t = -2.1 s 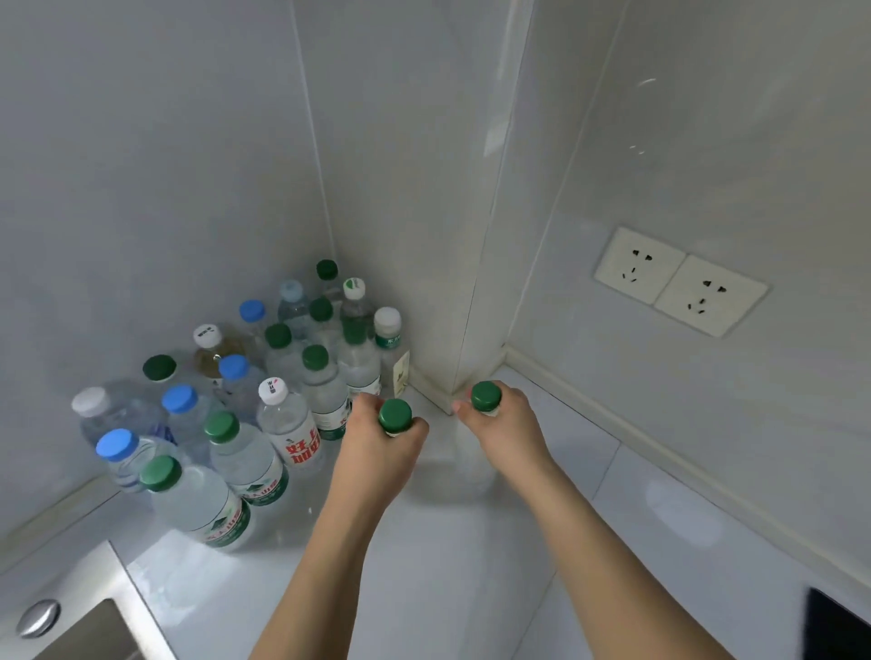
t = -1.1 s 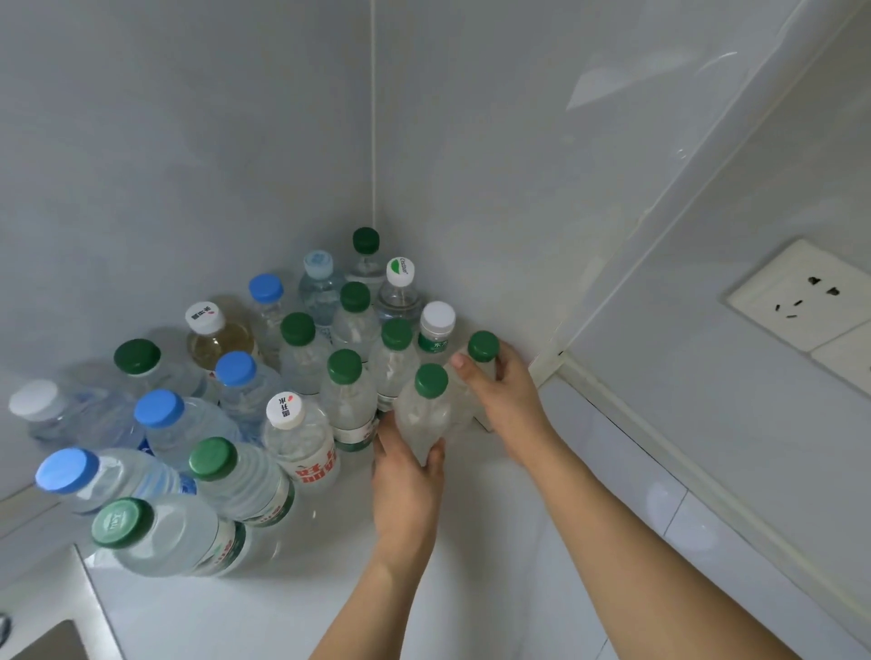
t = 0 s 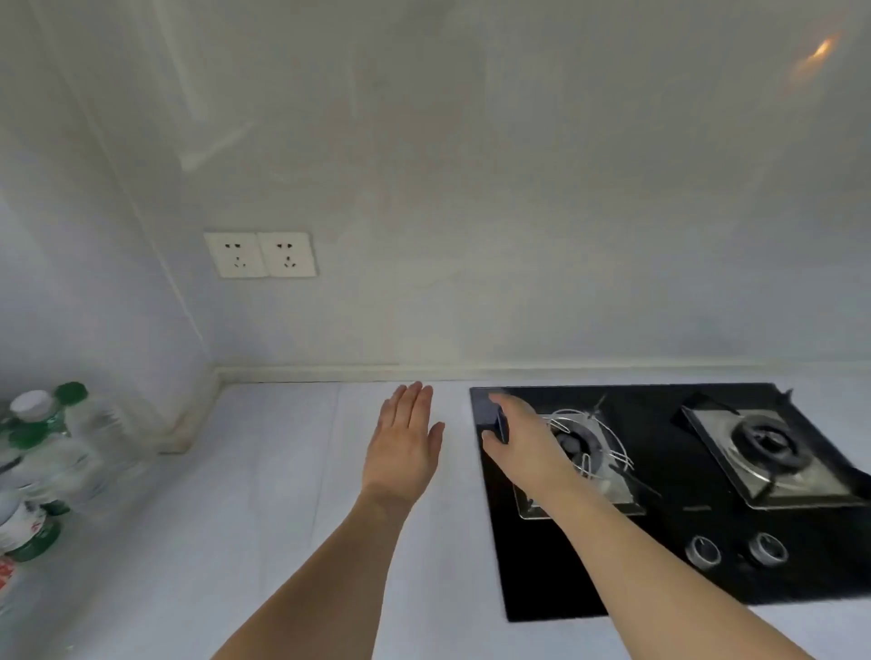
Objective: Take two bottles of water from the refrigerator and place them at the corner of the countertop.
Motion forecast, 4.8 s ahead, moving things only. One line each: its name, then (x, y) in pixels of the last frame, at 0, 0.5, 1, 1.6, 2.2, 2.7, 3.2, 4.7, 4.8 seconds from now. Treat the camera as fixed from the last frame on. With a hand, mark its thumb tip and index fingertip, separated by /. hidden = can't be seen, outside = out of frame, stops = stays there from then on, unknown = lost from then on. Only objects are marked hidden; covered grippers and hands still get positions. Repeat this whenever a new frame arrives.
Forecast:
left hand: (436, 418)/(423, 387) outside/(864, 494) outside outside outside unknown
right hand: (484, 430)/(489, 393) outside outside outside unknown

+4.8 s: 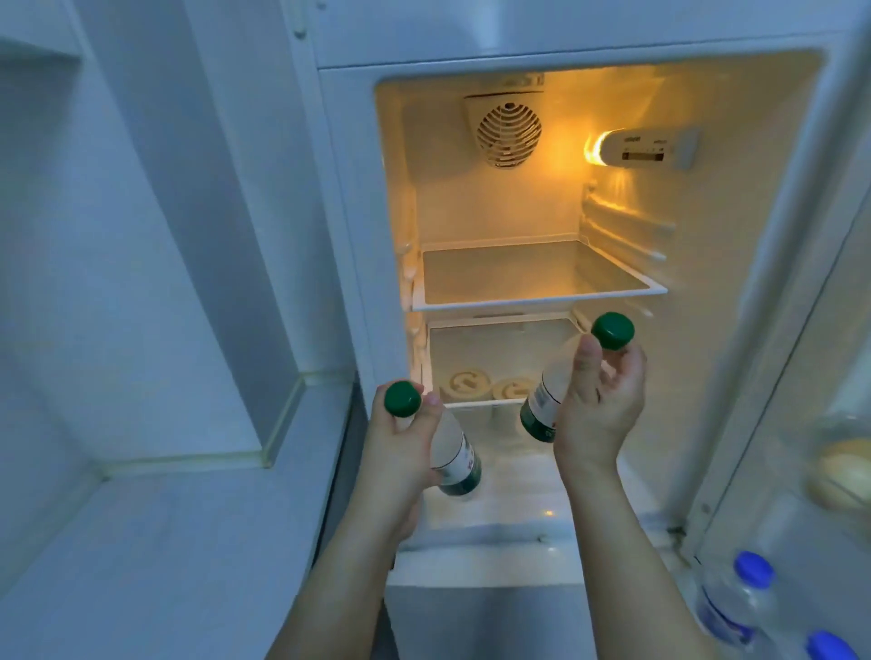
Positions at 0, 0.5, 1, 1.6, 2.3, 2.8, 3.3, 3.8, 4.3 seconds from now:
green-capped bottle with green and white label: (442, 442) outside outside hidden hidden hidden hidden hidden hidden
green-capped bottle with green and white label: (562, 384) (385, 579) outside hidden hidden hidden hidden hidden hidden
left hand: (434, 389)/(426, 389) outside outside unknown
right hand: (594, 334)/(600, 324) (399, 497)/(399, 488) outside unknown

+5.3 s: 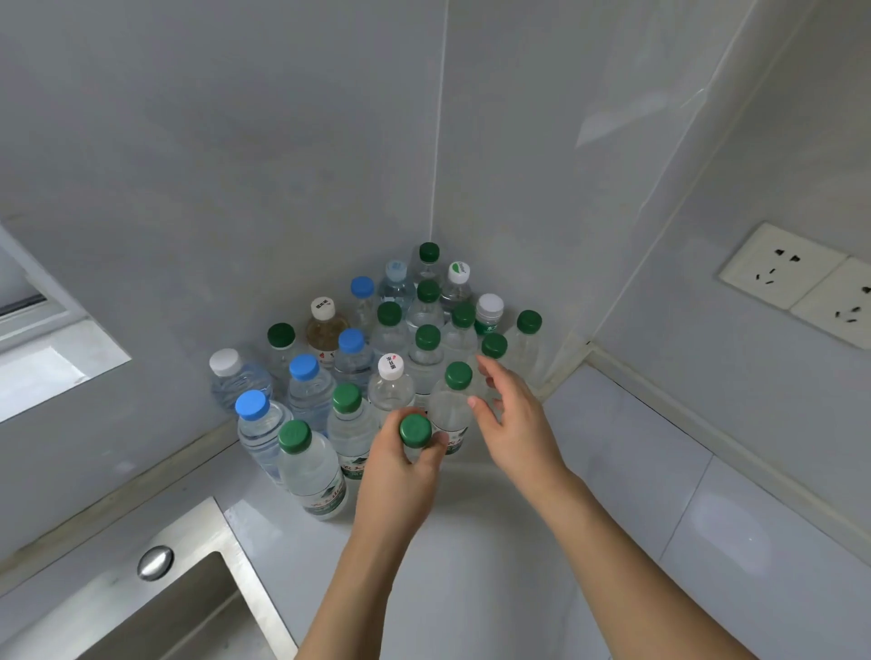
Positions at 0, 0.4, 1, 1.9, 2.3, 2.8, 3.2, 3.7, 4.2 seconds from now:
green-capped bottle with green and white label: (415, 456) (427, 431) (423, 428) (427, 459) (427, 459) hidden hidden hidden hidden
left hand: (443, 428)/(432, 418) (450, 405)/(434, 393) (445, 406)/(427, 397) (604, 420)/(568, 368) outside outside unknown
right hand: (471, 395)/(476, 353) (483, 393)/(470, 360) (480, 393)/(469, 361) (712, 461)/(734, 405) outside outside unknown

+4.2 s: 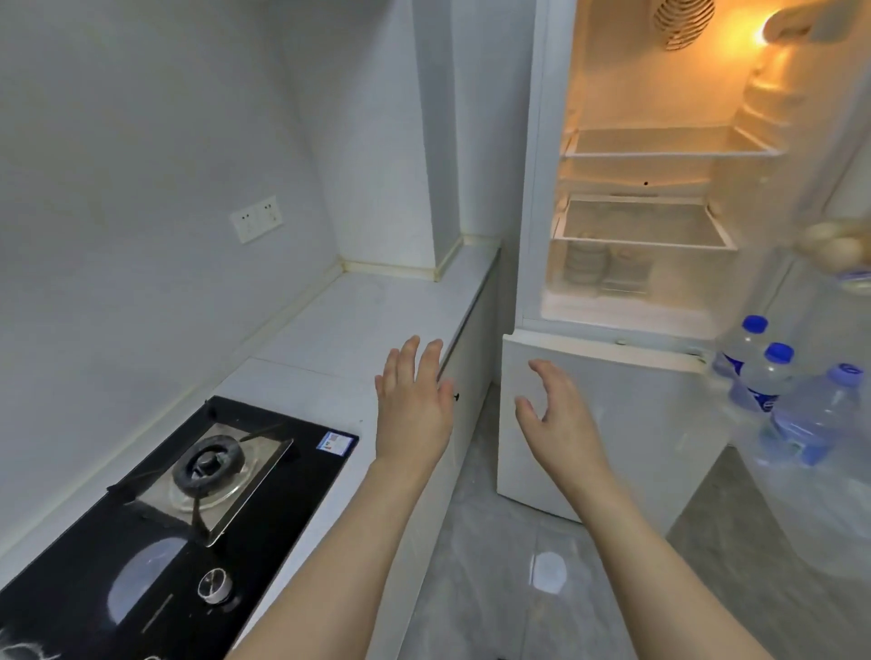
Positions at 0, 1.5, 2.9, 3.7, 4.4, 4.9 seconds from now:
small bottle with blue cap and blue label: (738, 350) (761, 322) (496, 324) (160, 645) outside outside
small bottle with blue cap and blue label: (762, 381) (762, 365) (523, 316) (221, 547) outside outside
left hand: (447, 379)/(436, 344) (757, 328)/(764, 311) (479, 322)/(470, 318) (128, 617)/(95, 612) outside outside
right hand: (524, 398)/(532, 361) (782, 349)/(797, 342) (520, 310)/(525, 306) (212, 509)/(216, 492) outside outside

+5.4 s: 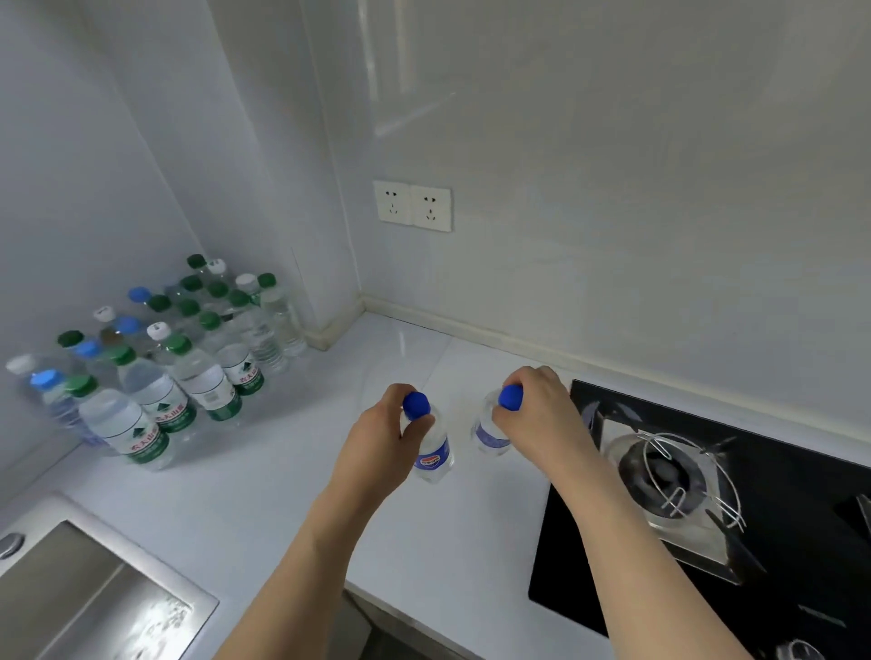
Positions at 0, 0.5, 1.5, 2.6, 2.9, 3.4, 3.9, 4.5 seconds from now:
small bottle with blue cap and blue label: (429, 440) (210, 420) (116, 433) (145, 430) hidden hidden hidden hidden
small bottle with blue cap and blue label: (495, 422) (248, 399) (126, 403) (169, 410) hidden hidden hidden hidden
left hand: (423, 410)/(418, 398) (234, 406)/(227, 399) (137, 432)/(130, 421) (422, 385)/(429, 362) (574, 461)/(587, 428) outside unknown
right hand: (503, 404)/(506, 395) (292, 394)/(289, 384) (166, 407)/(165, 390) (476, 427)/(500, 396) (639, 546)/(680, 510) outside unknown

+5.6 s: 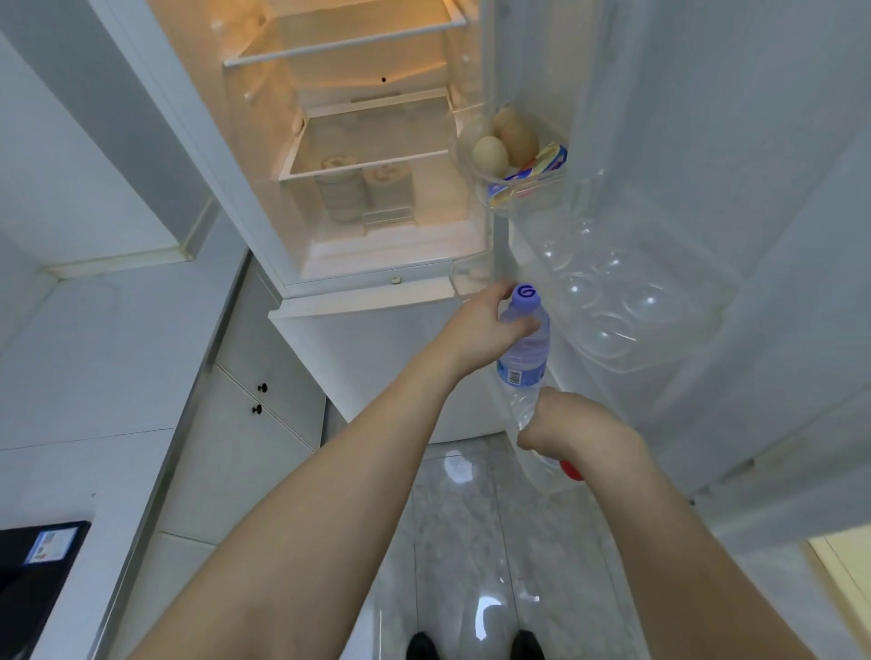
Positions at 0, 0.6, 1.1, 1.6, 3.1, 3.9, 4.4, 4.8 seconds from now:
bottle with purple cap and blue label: (524, 340) (513, 320) (379, 312) (228, 415) hidden hidden hidden hidden
clear bottle with red cap: (547, 438) (544, 419) (521, 339) (306, 367) outside hidden hidden hidden
left hand: (536, 316)/(523, 289) (524, 283)/(517, 272) (356, 279)/(345, 272) (168, 383)/(163, 375) unknown
right hand: (536, 429)/(538, 416) (529, 430)/(549, 391) (513, 357)/(529, 323) (325, 341)/(337, 352) outside unknown

